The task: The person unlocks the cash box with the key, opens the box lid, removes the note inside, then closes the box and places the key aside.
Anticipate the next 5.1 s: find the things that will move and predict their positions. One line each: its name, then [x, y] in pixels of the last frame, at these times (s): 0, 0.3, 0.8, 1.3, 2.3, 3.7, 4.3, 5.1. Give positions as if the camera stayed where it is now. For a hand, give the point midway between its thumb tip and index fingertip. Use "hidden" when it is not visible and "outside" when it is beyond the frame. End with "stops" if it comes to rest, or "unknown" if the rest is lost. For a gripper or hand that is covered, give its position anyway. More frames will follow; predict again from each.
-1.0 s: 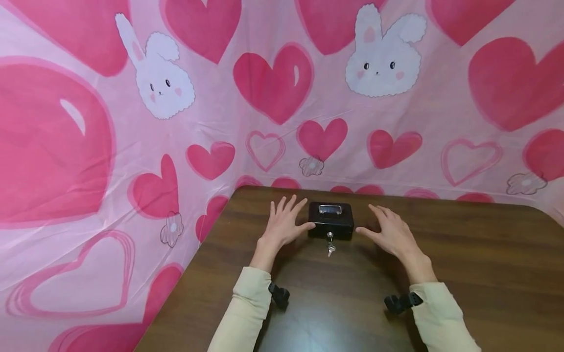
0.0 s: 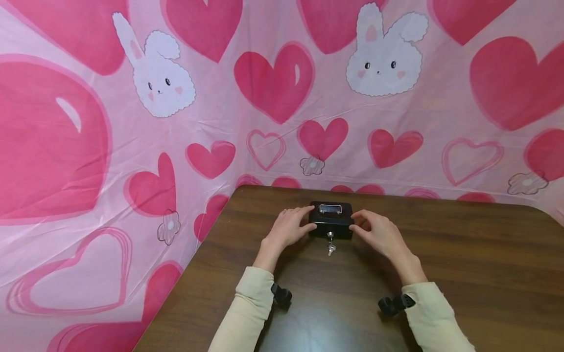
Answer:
right hand: [353, 225] [347, 228] [340, 233] [333, 238] [331, 243] [331, 238] [332, 240] [350, 227]

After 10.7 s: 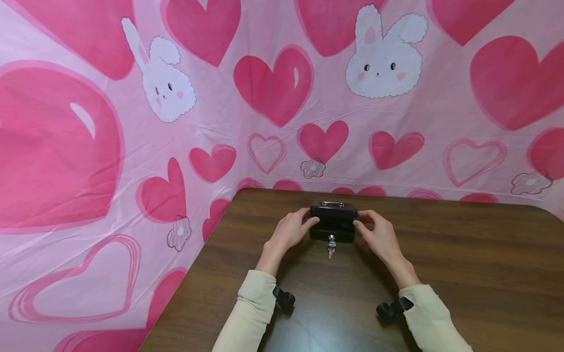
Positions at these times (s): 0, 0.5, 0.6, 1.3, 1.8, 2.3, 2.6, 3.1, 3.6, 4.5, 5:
left hand: [315, 215] [316, 212] [316, 212] [318, 214] [320, 224] stops
right hand: [358, 219] [360, 214] [360, 213] [359, 212] [357, 213] [356, 214] [356, 216] [353, 220] [352, 223] [350, 229] [349, 231]

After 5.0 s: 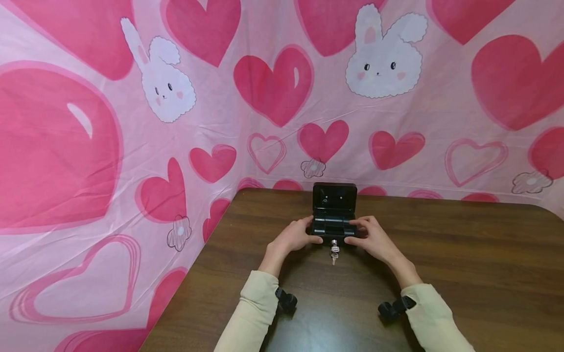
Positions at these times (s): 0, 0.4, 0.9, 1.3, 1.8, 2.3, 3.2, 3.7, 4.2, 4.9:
black plastic coin tray: [334, 227] [334, 227] [335, 227] [335, 226] [335, 226] [336, 225] [353, 220] [363, 221] [378, 222] [381, 222]
right hand: [349, 232] [349, 232] [350, 231] [350, 230] [350, 229] [352, 228] [371, 227] [383, 228] [399, 230] [398, 230]

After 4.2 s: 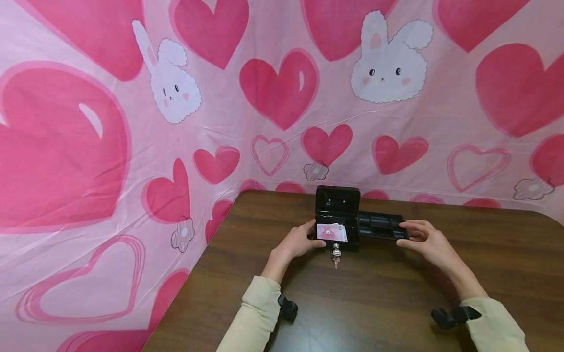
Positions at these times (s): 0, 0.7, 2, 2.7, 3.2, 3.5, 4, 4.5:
right hand: [402, 234] [401, 233] [394, 229] [373, 228] [359, 231] [352, 232] [348, 233] [344, 235]

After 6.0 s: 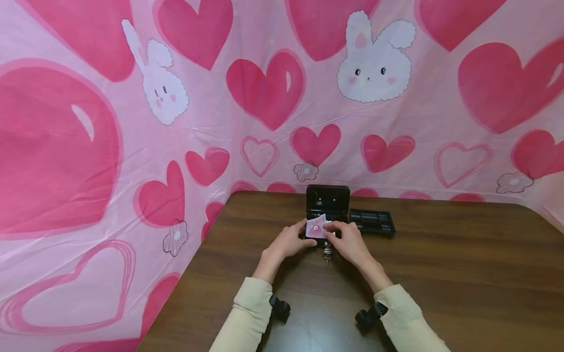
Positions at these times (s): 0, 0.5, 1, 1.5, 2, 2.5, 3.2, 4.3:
folded pink banknote: [317, 227] [320, 225] [322, 222] [327, 218] [338, 211] [346, 213] [358, 215] [367, 230]
right hand: [325, 233] [329, 231] [332, 228] [337, 222] [349, 214] [358, 212] [373, 213] [382, 229]

